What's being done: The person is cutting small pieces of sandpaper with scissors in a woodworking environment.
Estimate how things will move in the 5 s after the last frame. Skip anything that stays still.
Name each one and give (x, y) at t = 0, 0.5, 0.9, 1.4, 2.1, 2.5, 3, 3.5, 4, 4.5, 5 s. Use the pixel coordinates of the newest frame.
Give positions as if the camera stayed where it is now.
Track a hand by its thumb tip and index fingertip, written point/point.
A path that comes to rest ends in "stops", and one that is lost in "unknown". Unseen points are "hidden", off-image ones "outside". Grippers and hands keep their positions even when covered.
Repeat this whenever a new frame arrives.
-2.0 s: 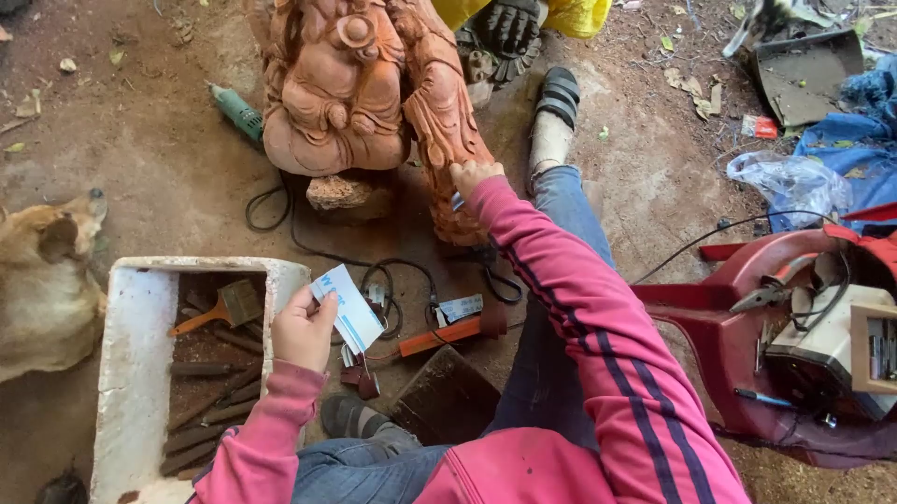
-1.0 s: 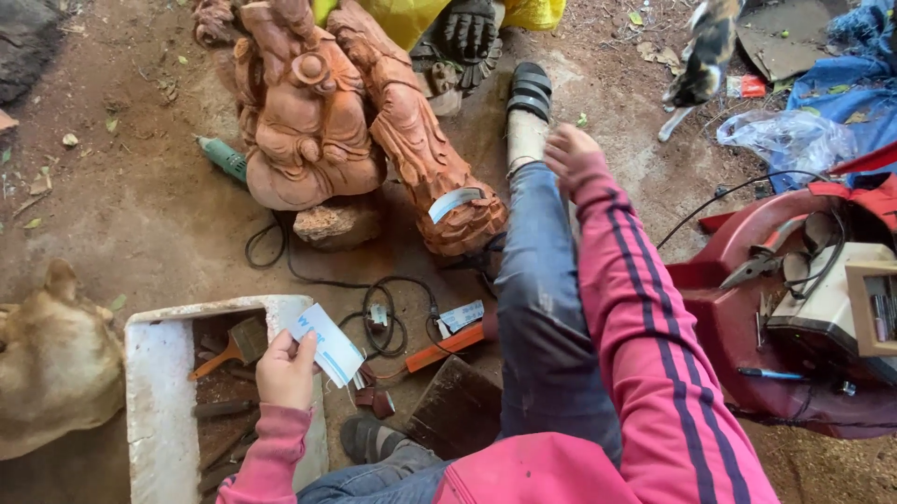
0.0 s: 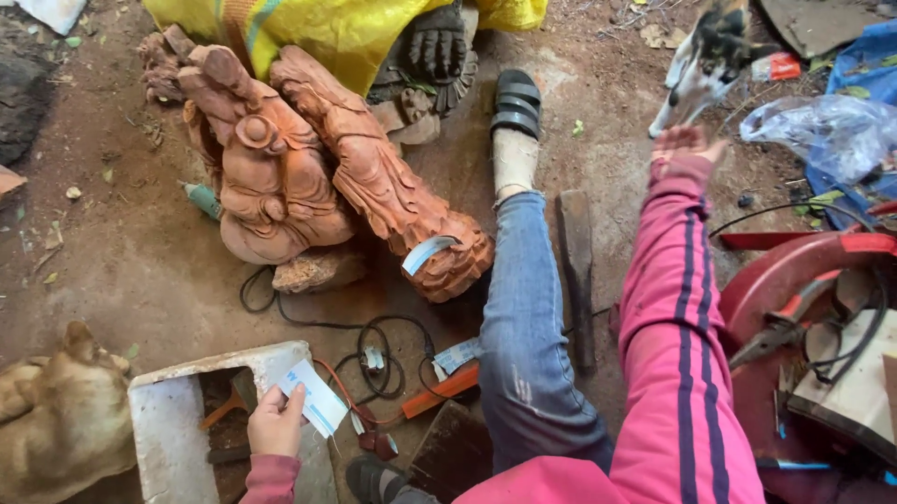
folded sandpaper sheets, maroon with white-blue backing: (314, 398) (336, 397) (302, 414) (301, 432) (249, 440) (241, 445) (231, 426) (263, 434) (280, 446) (283, 428) (270, 429)
left hand: (300, 391)/(302, 387) (316, 389)/(309, 374) (293, 417)/(295, 395) (263, 434)/(269, 405) (212, 447)/(201, 422) (234, 439)/(229, 407) (218, 431)/(216, 410) (244, 414)/(259, 390) (253, 446)/(274, 421) (278, 439)/(283, 412) (262, 446)/(260, 416)
right hand: (730, 147)/(696, 126) (392, 252)/(382, 255) (325, 444)/(290, 385) (337, 427)/(287, 389) (304, 468)/(326, 458) (300, 494)/(306, 488) (317, 497)/outside (293, 464)/(285, 453) (293, 448)/(286, 431) (292, 433)/(288, 411) (286, 438)/(271, 395)

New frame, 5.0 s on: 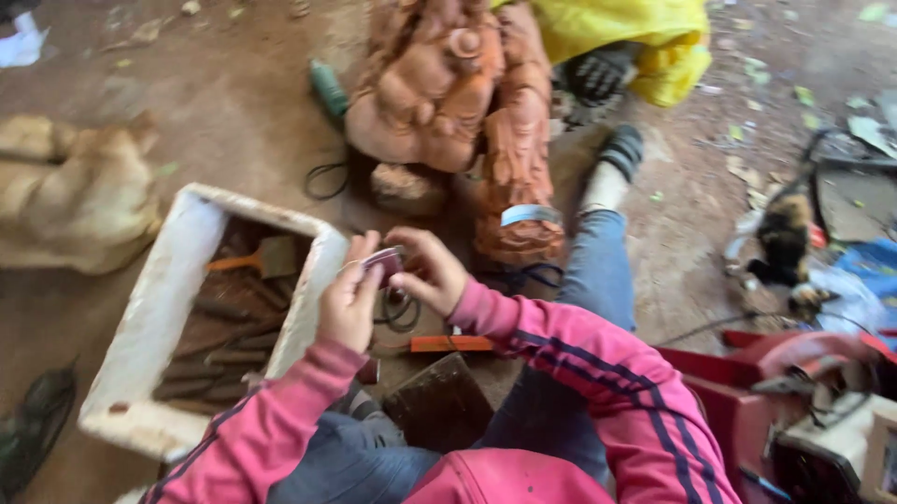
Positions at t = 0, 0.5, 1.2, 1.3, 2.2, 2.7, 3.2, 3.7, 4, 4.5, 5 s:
folded sandpaper sheets, maroon with white-blue backing: (384, 262) (386, 262) (404, 279) (391, 277) (380, 268) (394, 273) (346, 257) (355, 265) (364, 268) (377, 268) (382, 269)
large blue-handled scissors: (524, 276) (524, 276) (524, 276) (524, 276) (518, 291) (526, 294) (457, 249) (426, 306) stops
left hand: (377, 269)/(384, 246) (386, 283)/(384, 277) (408, 283)/(406, 287) (396, 279)/(399, 278) (382, 275)/(381, 277) (401, 281)/(394, 283) (354, 264)/(347, 261) (362, 268)/(359, 265) (375, 275)/(367, 276) (388, 275)/(382, 275) (391, 275)/(378, 275)
right hand: (393, 277)/(392, 238) (409, 274)/(408, 274) (431, 275)/(435, 292) (448, 268)/(458, 276) (542, 216)/(539, 187) (535, 255)/(520, 216) (456, 283)/(438, 245) (421, 338)/(409, 289) (428, 335)/(418, 286) (428, 339)/(416, 291) (426, 332)/(416, 295)

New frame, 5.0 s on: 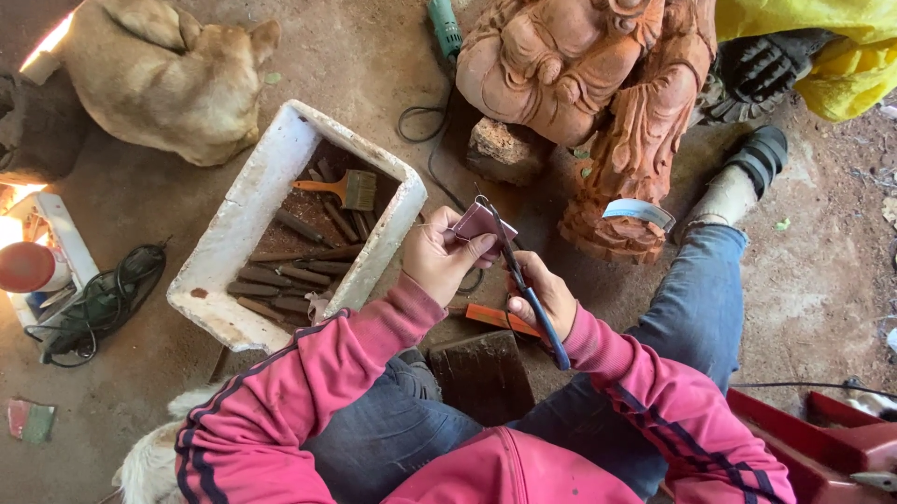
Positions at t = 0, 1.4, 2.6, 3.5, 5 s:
folded sandpaper sheets, maroon with white-blue backing: (484, 227) (487, 233) (496, 223) (501, 228) (503, 228)
large blue-handled scissors: (519, 277) (522, 282) (523, 284) (523, 289) (549, 267)
left hand: (491, 235)/(477, 231) (496, 243)/(480, 241) (489, 244)/(487, 265) (491, 247)/(480, 272) (497, 252)/(488, 273)
right hand: (507, 302)/(502, 262) (510, 309)/(503, 272) (510, 310)/(500, 269) (507, 312)/(504, 283) (517, 287)/(522, 257)

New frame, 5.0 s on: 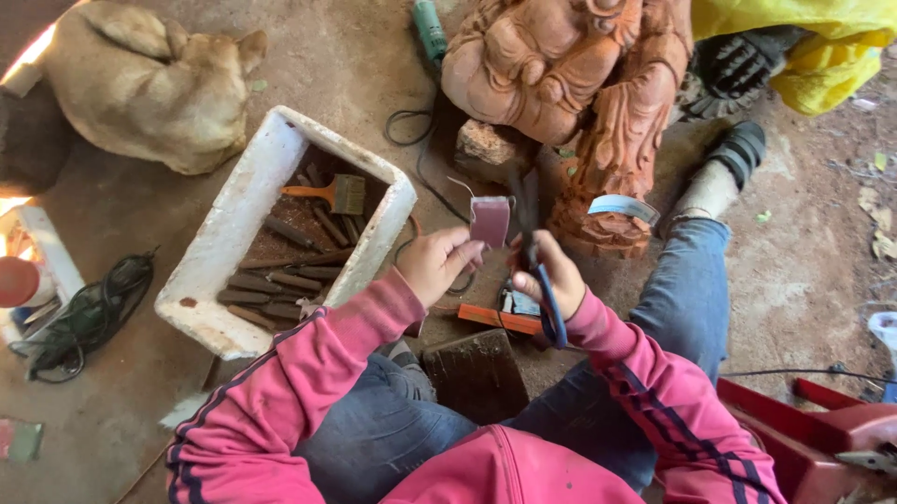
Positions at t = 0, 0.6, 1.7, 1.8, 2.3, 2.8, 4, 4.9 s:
folded sandpaper sheets, maroon with white-blue backing: (489, 221) (517, 250) (521, 235) (519, 241) (503, 235) (462, 198) (484, 227) (493, 245)
large blue-handled scissors: (535, 258) (562, 248) (585, 226) (569, 231) (565, 231) (502, 267) (515, 275) (517, 276)
left hand: (484, 246)/(476, 267) (498, 270)/(492, 269) (507, 249)/(500, 227) (504, 243)/(499, 229) (497, 239)/(490, 221) (456, 199)/(444, 188) (477, 229)/(460, 225) (483, 244)/(468, 237)
right hand: (505, 280)/(509, 249) (512, 260)/(539, 233) (519, 249)/(553, 219) (508, 259)/(538, 227) (521, 256)/(544, 226) (488, 287)/(488, 254) (494, 290)/(488, 265) (497, 287)/(495, 270)

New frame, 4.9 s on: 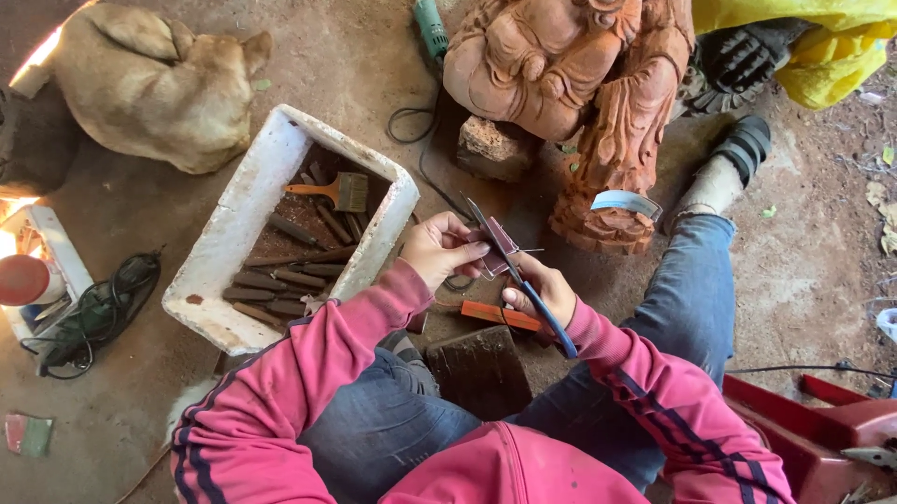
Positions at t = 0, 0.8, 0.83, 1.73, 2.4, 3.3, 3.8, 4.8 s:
folded sandpaper sheets, maroon with white-blue backing: (495, 246) (468, 250) (474, 249) (530, 238) (530, 238) hidden hidden hidden
curled sandpaper strip with blue-white backing: (625, 202) (625, 202) (625, 202) (625, 202) (625, 202) (582, 231) (555, 217) (558, 232)
large blue-handled scissors: (519, 277) (630, 212) (629, 213) (752, 241) (798, 256) (672, 200) (604, 205) (646, 202)
left hand: (485, 245)/(470, 239) (469, 246)/(456, 241) (474, 245)/(461, 240) (529, 305)/(526, 299) (557, 281)/(551, 267) (563, 211)/(570, 209) (531, 214)/(538, 206) (518, 200)/(517, 188)
right hand: (498, 288)/(497, 271) (615, 231)/(601, 210) (615, 230)/(602, 210) (747, 251)/(729, 227) (787, 255)/(787, 233) (621, 218)/(651, 193) (570, 235)/(582, 202) (600, 220)/(618, 191)

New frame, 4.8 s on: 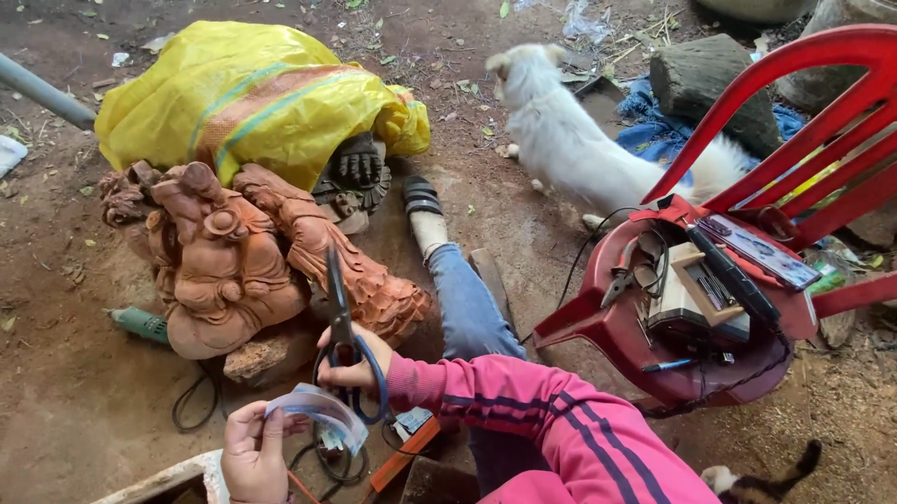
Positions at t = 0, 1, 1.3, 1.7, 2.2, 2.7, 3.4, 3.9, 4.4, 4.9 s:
curled sandpaper strip with blue-white backing: (320, 412) (310, 421) (312, 437) (311, 437) (313, 439) (304, 440) (273, 438) (245, 457) (240, 447) (262, 455)
large blue-handled scissors: (343, 336) (354, 338) (339, 356) (334, 364) (332, 375) (334, 366) (326, 374) (325, 386) (330, 385) (331, 414)
left hand: (278, 416)/(271, 408) (277, 422)/(280, 410) (292, 414)/(294, 398) (294, 421)/(299, 401) (300, 420)/(303, 400) (293, 419)/(284, 399) (258, 414)/(280, 420) (244, 424)/(265, 437) (234, 430)/(249, 424) (271, 423)/(277, 416)
right hand: (327, 379)/(321, 349) (331, 382)/(324, 349) (325, 399)/(319, 367) (320, 401)/(314, 371) (317, 409)/(307, 383) (321, 413)/(312, 375) (317, 436)/(306, 393) (312, 442)/(302, 397) (316, 437)/(305, 393) (311, 456)/(300, 423)

